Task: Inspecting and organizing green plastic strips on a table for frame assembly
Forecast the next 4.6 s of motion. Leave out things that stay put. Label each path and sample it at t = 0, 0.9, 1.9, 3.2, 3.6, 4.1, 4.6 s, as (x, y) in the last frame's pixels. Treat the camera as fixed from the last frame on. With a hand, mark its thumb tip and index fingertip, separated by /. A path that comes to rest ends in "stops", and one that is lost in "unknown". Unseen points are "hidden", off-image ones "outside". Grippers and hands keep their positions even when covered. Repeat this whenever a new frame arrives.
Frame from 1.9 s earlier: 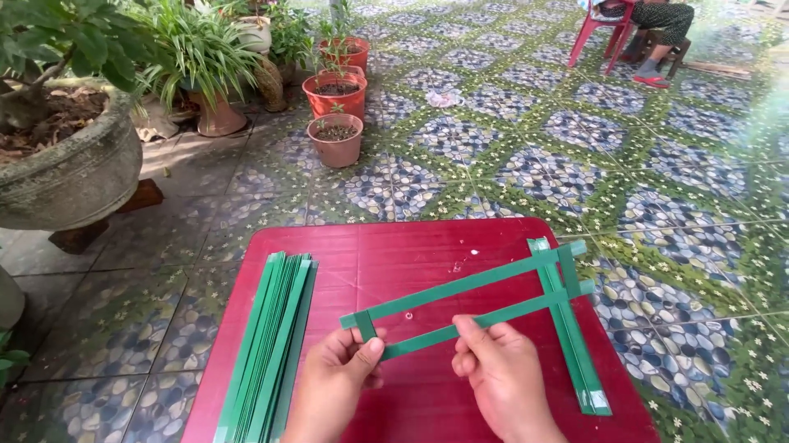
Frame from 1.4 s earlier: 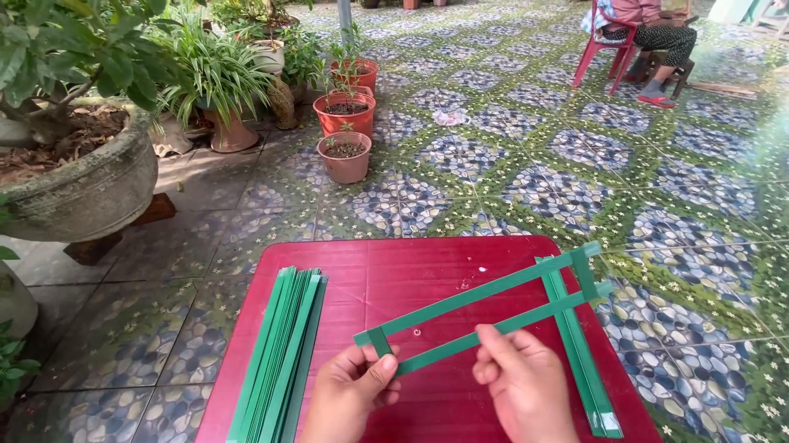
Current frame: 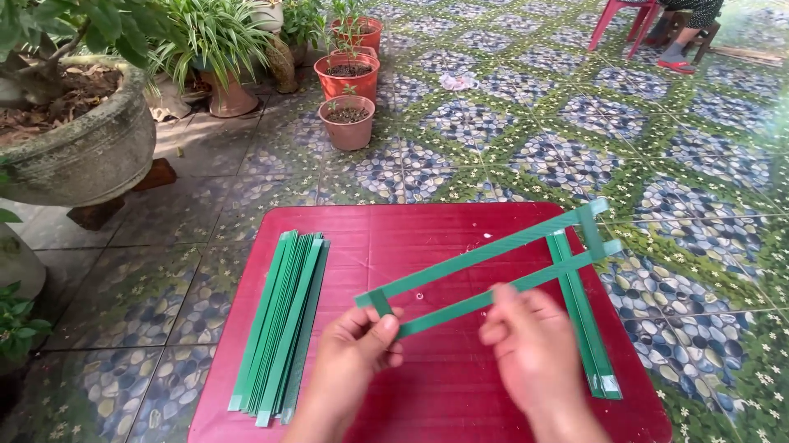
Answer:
green plastic strip frame: (488, 272) (507, 330) (486, 272) (505, 296) (483, 293) (447, 273) (460, 277)
left hand: (394, 322)/(388, 326) (372, 338)/(406, 317) (397, 320)/(403, 308) (408, 321)/(414, 316) (393, 310)/(401, 305) (357, 303)/(343, 299) (376, 309)/(372, 299)
right hand: (502, 289)/(502, 311) (445, 352)/(431, 328) (467, 308)/(468, 325) (415, 335)/(414, 357) (440, 316)/(439, 345) (542, 277)/(544, 280) (507, 284)/(509, 307)

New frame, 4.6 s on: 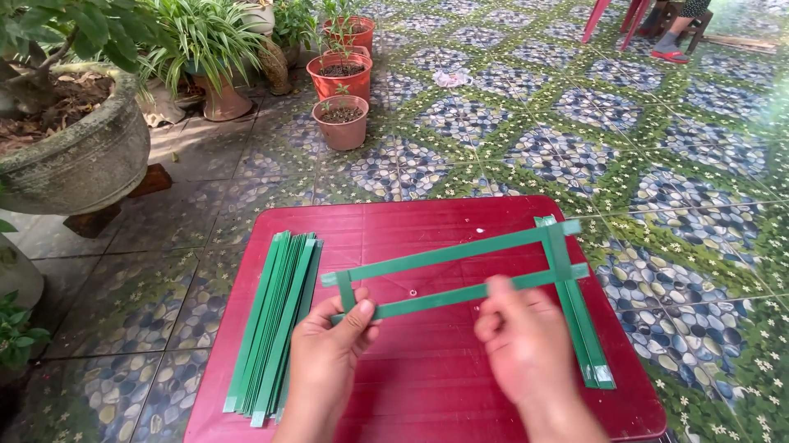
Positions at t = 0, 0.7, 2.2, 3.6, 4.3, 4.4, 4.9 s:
green plastic strip frame: (452, 273) (444, 272) (428, 281) (448, 243) (444, 255) (444, 256) (494, 258)
left hand: (368, 307)/(364, 298) (355, 302)/(350, 291) (342, 301)/(331, 270) (346, 301)/(340, 279) (355, 307)/(354, 290) (355, 307)/(354, 292) (358, 311)/(361, 298)
right hand: (498, 279)/(501, 301) (527, 271)/(538, 282) (558, 274)/(522, 255) (528, 258)/(528, 261) (480, 302)/(481, 282) (478, 307)/(480, 285) (494, 303)/(506, 309)

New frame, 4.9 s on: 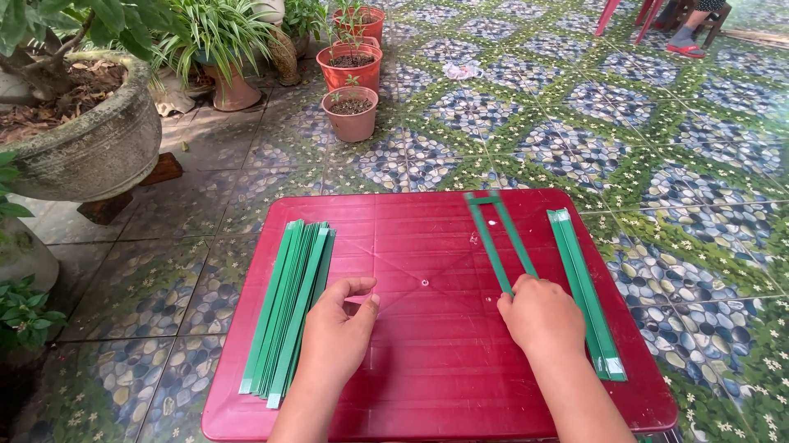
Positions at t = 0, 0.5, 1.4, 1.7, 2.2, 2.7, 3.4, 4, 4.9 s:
green plastic strip frame: (507, 250) (532, 250) (534, 256) stops
green plastic strip: (301, 311) (307, 275) (425, 302) (443, 317) (430, 317) (437, 317) (418, 318) (425, 316) (427, 316)
left hand: (373, 298)/(375, 286) (346, 304)/(339, 281) (404, 319)/(413, 314) (416, 329)/(420, 338) (401, 328)/(406, 337) (408, 329)/(412, 336) (394, 329)/(398, 334) (404, 328)/(397, 349) (406, 328)/(399, 351)
right hand: (506, 294)/(517, 301) (524, 290)/(533, 285) (462, 292)/(449, 287) (512, 259)/(501, 266) (486, 276)/(494, 298) (446, 300)/(456, 322) (523, 260)/(516, 259) (525, 260)/(514, 261) (522, 262)/(514, 266)

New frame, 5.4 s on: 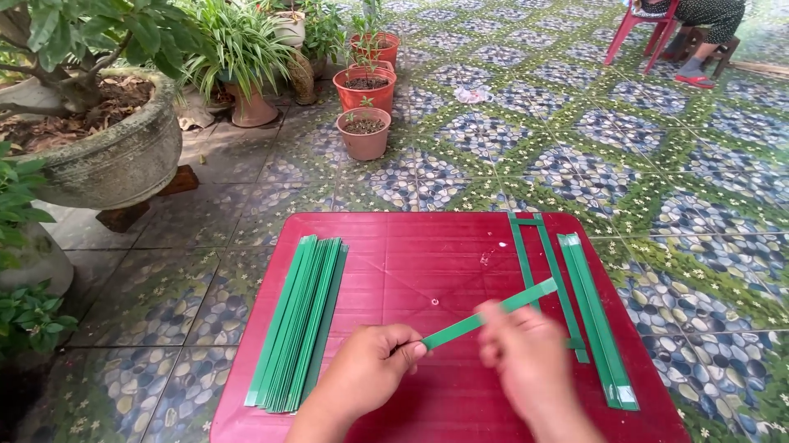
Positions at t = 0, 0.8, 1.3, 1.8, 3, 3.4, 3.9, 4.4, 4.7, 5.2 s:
green plastic strip: (444, 335) (452, 346) (414, 295) (452, 304) (453, 334) (448, 336) (452, 336) (459, 330) (451, 333) (452, 335)
left hand: (421, 347)/(414, 369) (437, 341)/(440, 328) (361, 290)/(373, 285) (405, 307)/(408, 300) (432, 353)/(428, 382) (421, 353)/(419, 384) stops
right hand: (483, 306)/(490, 330) (432, 364)/(442, 381) (476, 327)/(452, 310) (545, 282)/(537, 280) (465, 314)/(473, 335) (498, 300)/(494, 307) (465, 314)/(476, 341) (440, 326)/(452, 365) (528, 289)/(521, 297) (530, 289)/(523, 294)

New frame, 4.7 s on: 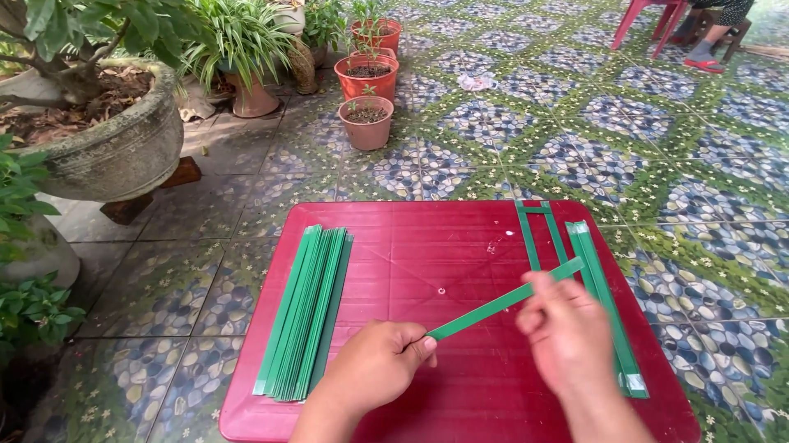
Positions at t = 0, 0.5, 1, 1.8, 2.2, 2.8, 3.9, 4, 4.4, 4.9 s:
green plastic strip: (461, 322) (462, 324) (466, 323) (471, 313) (468, 312) (470, 317) (474, 306) stops
left hand: (431, 340)/(428, 370) (434, 341)/(431, 370) (435, 341)/(432, 369) (432, 335)/(431, 328) (431, 335)/(426, 344) (438, 338)/(431, 343) (434, 333)/(426, 348) (430, 333)/(424, 346) (433, 333)/(427, 347) (434, 335)/(429, 349)
right hand: (539, 277)/(532, 285) (541, 277)/(533, 283) (523, 284)/(516, 293) (504, 288)/(494, 297) (555, 270)/(542, 274) (478, 302)/(486, 328) (497, 286)/(491, 298) (552, 267)/(546, 270) (521, 277)/(515, 284) (551, 270)/(542, 270)

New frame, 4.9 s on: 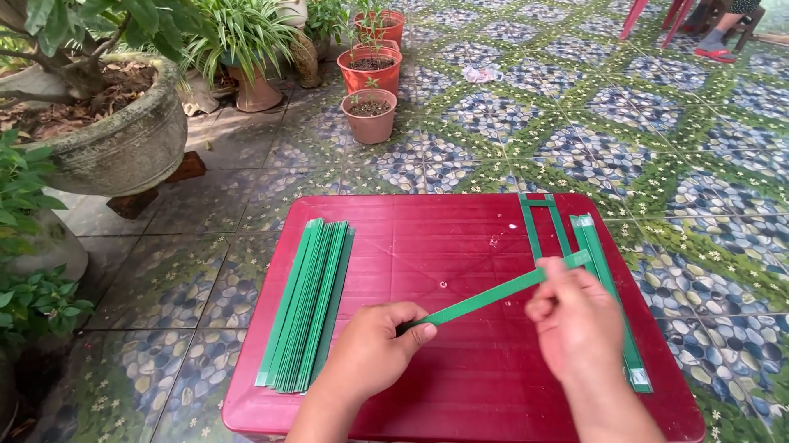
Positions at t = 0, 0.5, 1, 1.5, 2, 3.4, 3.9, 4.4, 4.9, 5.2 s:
green plastic strip: (471, 304) (503, 293) (548, 293) stops
green plastic strip: hidden hidden hidden hidden hidden (445, 315) (441, 313) (447, 318) (447, 320) (481, 293)
left hand: (430, 328)/(426, 342) (387, 303)/(372, 293) (303, 331)/(317, 304) (304, 327)/(322, 303) (316, 326)/(323, 300) (425, 320)/(428, 331) (420, 317)/(423, 328) (428, 323)/(431, 330) (427, 323)/(430, 332) (393, 284)/(390, 289)
right hand: (550, 262)/(541, 262) (485, 296)/(518, 330) (545, 269)/(555, 294) (522, 283)/(524, 301) (511, 290)/(512, 306) (502, 277)/(510, 302) (531, 267)/(531, 277) (515, 275)/(517, 292) (498, 284)/(508, 305) (488, 300)/(479, 281)

